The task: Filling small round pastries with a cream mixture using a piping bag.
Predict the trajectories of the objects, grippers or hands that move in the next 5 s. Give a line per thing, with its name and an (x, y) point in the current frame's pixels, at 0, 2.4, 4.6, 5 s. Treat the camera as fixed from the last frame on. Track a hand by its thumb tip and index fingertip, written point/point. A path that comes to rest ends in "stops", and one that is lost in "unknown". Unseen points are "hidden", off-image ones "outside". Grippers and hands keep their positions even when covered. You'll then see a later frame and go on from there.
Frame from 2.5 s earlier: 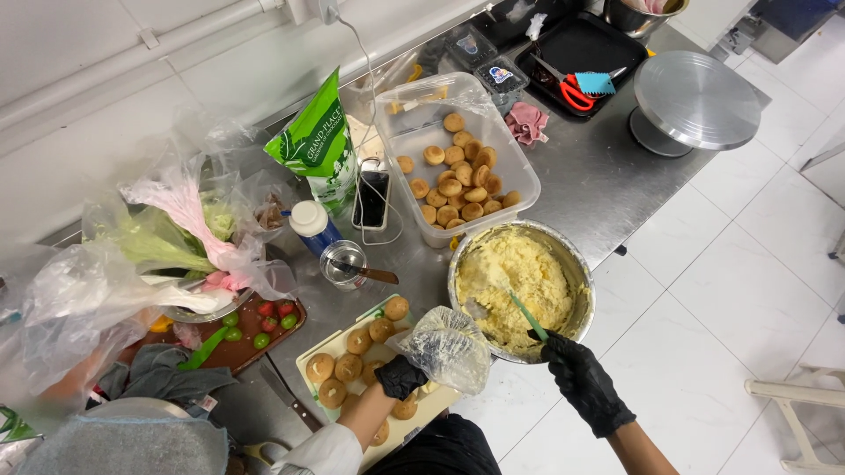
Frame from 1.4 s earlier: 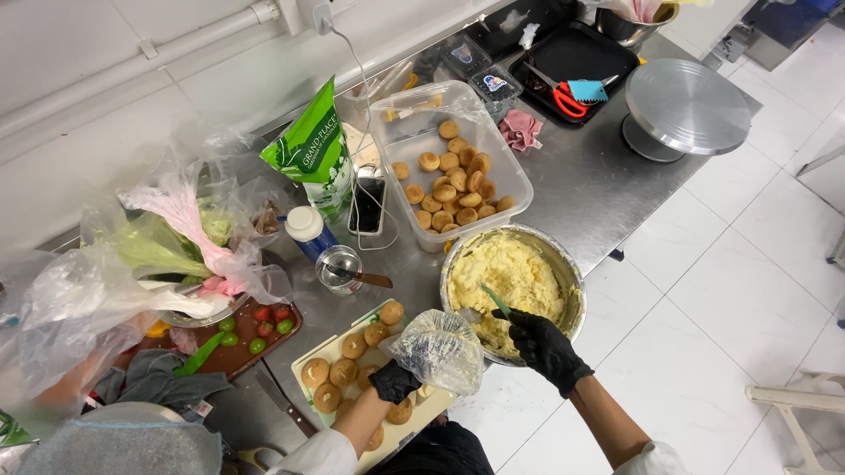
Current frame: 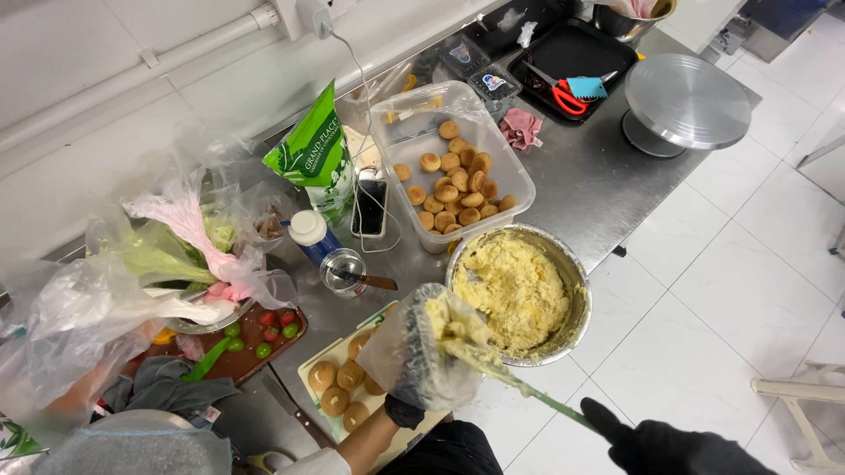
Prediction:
clear piping bag with yellow cream: (425, 348) (432, 337) (480, 335) (489, 345)
left hand: (437, 334)/(448, 321) (423, 326)/(435, 300) (420, 316)/(450, 308) (475, 326)/(500, 308)

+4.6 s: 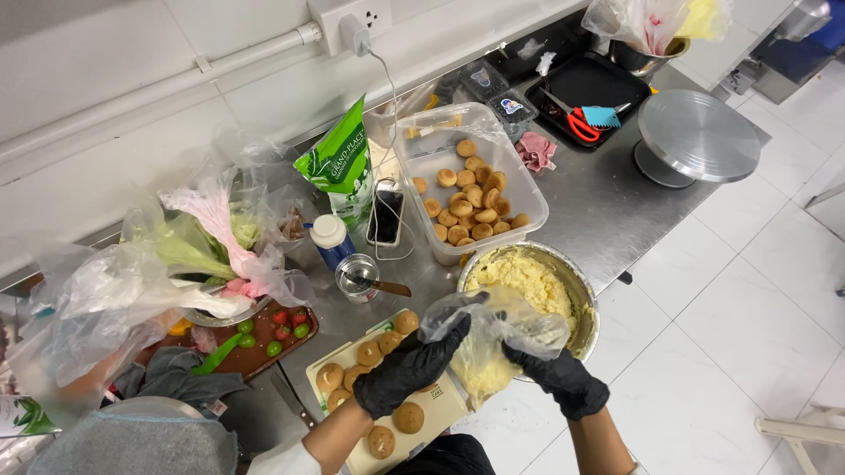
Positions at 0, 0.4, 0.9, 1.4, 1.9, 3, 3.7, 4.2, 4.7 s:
clear piping bag with yellow cream: (491, 343) (500, 355) (535, 334) (602, 318) (592, 335) (626, 407) (638, 405) (578, 390) (565, 397)
small round pastry: (408, 417) (408, 417) (408, 417) (408, 417) (408, 417) (408, 417) (416, 410) (430, 404) (407, 413)
left hand: (434, 320)/(464, 314) (489, 331)/(514, 316) (523, 373)/(525, 360) (465, 341)/(459, 323) (419, 390)/(430, 362) (427, 394)/(440, 367) (411, 418)/(417, 394) (450, 436)/(439, 389) (443, 440)/(426, 397)
right hand: (508, 348)/(504, 343) (504, 340)/(497, 326) (546, 295)/(519, 283) (607, 301)/(590, 308) (593, 311)/(575, 321) (654, 385)/(633, 401) (682, 385)/(643, 370) (620, 359)/(588, 398) (609, 378)/(563, 430)

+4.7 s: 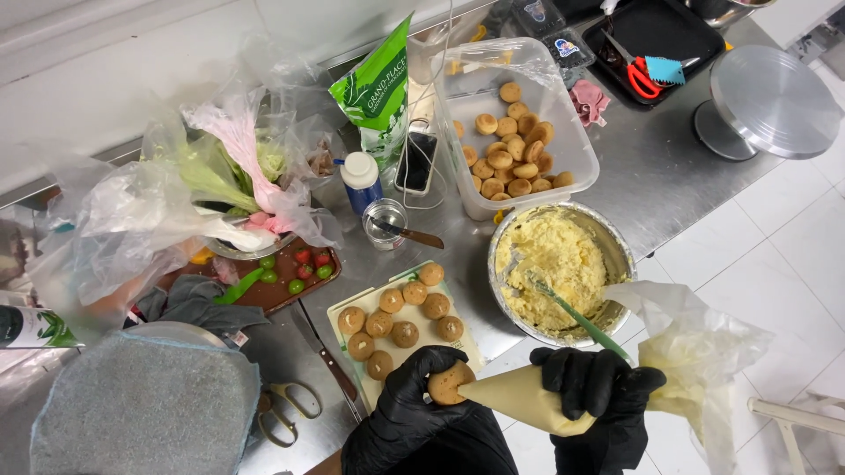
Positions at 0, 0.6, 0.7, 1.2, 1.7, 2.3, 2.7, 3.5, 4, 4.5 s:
clear piping bag with yellow cream: (607, 383) (556, 387) (556, 386) (561, 381) (559, 377) (536, 325) (555, 333) (576, 339) (686, 382) (703, 394)
small round pastry: (450, 383) (439, 384) (438, 382) (442, 376) (445, 373) (438, 368) (441, 361) (452, 354) (524, 287) (518, 274)
left hand: (471, 407)/(457, 362) (460, 403)/(452, 346) (461, 402)/(451, 345) (462, 398)/(453, 342) (462, 394)/(456, 340) (464, 391)/(450, 338) (459, 390)/(451, 327) (459, 382)/(457, 323) (518, 305)/(529, 265) (498, 294)/(532, 251)
right hand: (662, 371)/(600, 414) (559, 380)/(519, 413) (554, 374)/(521, 408) (550, 360)/(527, 392) (534, 358)/(525, 380) (529, 307)/(516, 300) (573, 306)/(541, 339) (602, 317)/(566, 362) (726, 384)/(667, 390) (739, 395)/(681, 406)

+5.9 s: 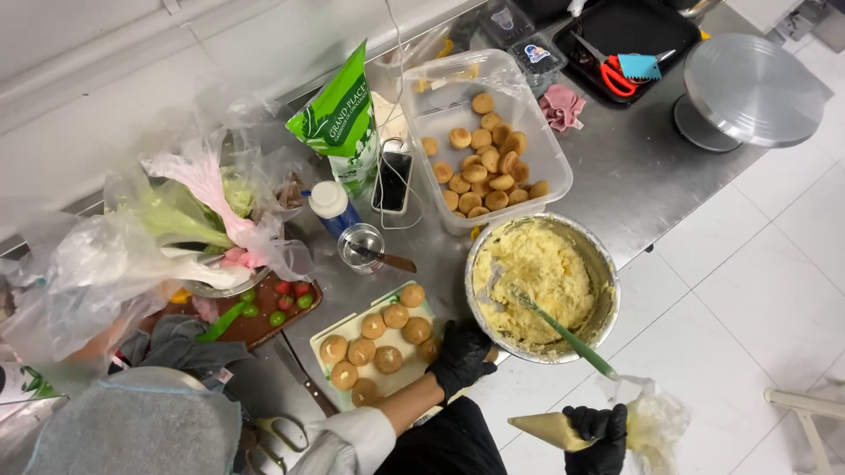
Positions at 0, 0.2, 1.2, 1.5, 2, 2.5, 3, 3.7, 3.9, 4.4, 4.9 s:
clear piping bag with yellow cream: (601, 426) (602, 434) (623, 390) (631, 393) (600, 400) (583, 399) (590, 396) (264, 325) (258, 257) (219, 217) (152, 283)
small round pastry: (488, 352) (482, 347) (498, 346) (468, 336) (439, 353) (449, 362) (404, 385) (421, 365) stops
left hand: (492, 362)/(495, 333) (484, 357)/(484, 345) (473, 338)/(500, 342) (448, 331)/(469, 332) (421, 354)/(439, 348) (428, 365)/(449, 361) (414, 406)/(407, 364) (403, 397)/(388, 357) (361, 409)/(338, 375) (311, 434)/(292, 410) (314, 398)/(303, 371)
right hand: (622, 406)/(602, 439) (621, 414)/(604, 443) (658, 366)/(629, 404) (655, 368)/(622, 397) (639, 377)/(604, 413) (621, 368)/(594, 407) (600, 379)/(577, 391) (314, 284)/(294, 289) (275, 239)/(268, 240) (244, 232)/(241, 225) (200, 274)/(195, 252)

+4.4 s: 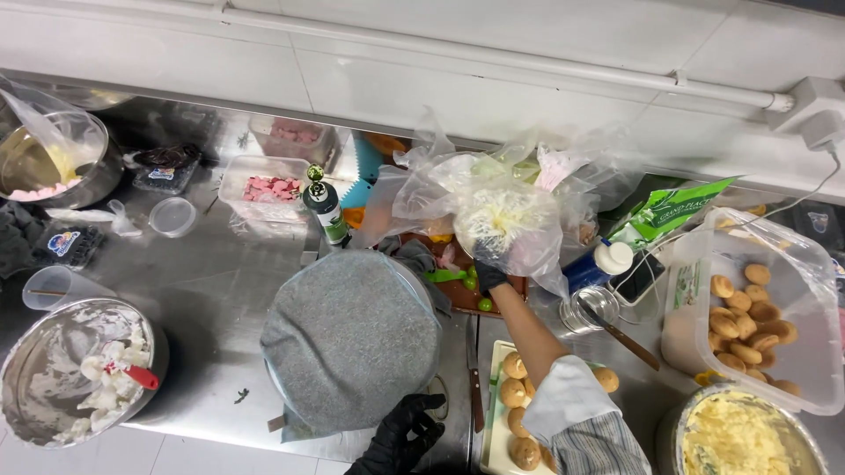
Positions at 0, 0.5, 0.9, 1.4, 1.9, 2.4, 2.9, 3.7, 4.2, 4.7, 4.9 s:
clear piping bag with yellow cream: (499, 222) (432, 234) (440, 230) (449, 228) stops
small round pastry: (515, 365) (515, 365) (515, 365) (515, 365) (515, 365) (515, 365) (515, 365) (515, 365) (512, 362) (509, 358) (516, 337)
dark grey cloth: (412, 260) (412, 260) (412, 277) (409, 277) (572, 454) outside (620, 462) (456, 364) (449, 329) stops
small wooden-handled palette knife: (615, 332) (615, 332) (615, 332) (615, 332) (615, 332) (615, 332) (615, 332) (615, 332) (587, 325) (591, 336) (599, 343)
left hand: (438, 429)/(439, 397) (468, 405)/(469, 376) (446, 301)/(442, 291) (418, 272)/(418, 264) (572, 472)/(596, 457) outside/(552, 445) (504, 439)/(515, 406) (434, 373)/(458, 342) (485, 365)/(510, 346) (489, 371)/(509, 345) (505, 357)/(509, 323)
right hand: (482, 238)/(478, 230) (436, 245)/(440, 227) (435, 260)/(443, 235) (513, 428)/(502, 406) (524, 471)/(529, 446) outside/(651, 472) (599, 472)/(600, 446) (521, 387)/(534, 352) (590, 341)/(590, 321) (600, 359)/(599, 346) (610, 373)/(603, 361)

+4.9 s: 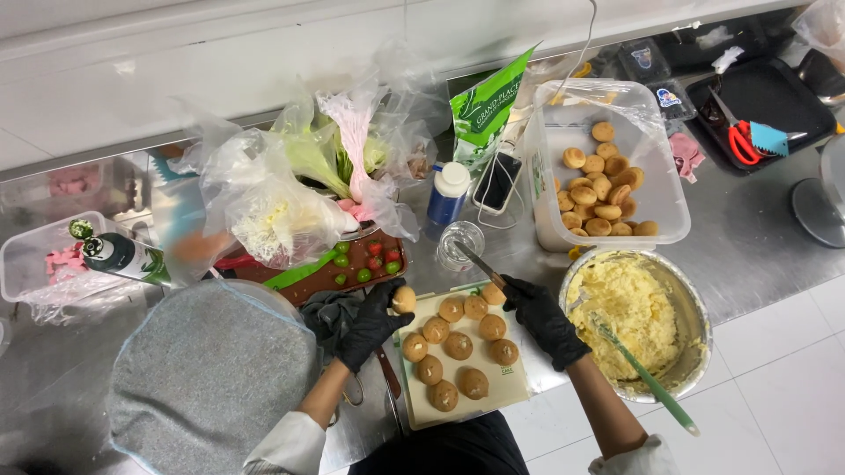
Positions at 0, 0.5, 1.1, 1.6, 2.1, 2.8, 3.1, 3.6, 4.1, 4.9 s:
small round pastry: (403, 300) (452, 246) (454, 243) (457, 248) (476, 213) (408, 312) stops
left hand: (410, 317)/(403, 282) (452, 252)/(452, 240) (453, 252)/(452, 237) (463, 265)/(452, 234) (482, 238)/(468, 194) (414, 330)/(408, 293) (410, 334)/(415, 298) (403, 331)/(422, 303) (394, 328)/(409, 290) (429, 357)/(409, 324)
right hand: (505, 293)/(499, 282) (504, 320)/(504, 295) (498, 309)/(502, 279) (516, 295)/(503, 286) (496, 295)/(494, 275) (527, 302)/(531, 286) (453, 333)/(449, 306) (433, 346)/(432, 315) (444, 336)/(444, 304) (475, 333)/(470, 292)

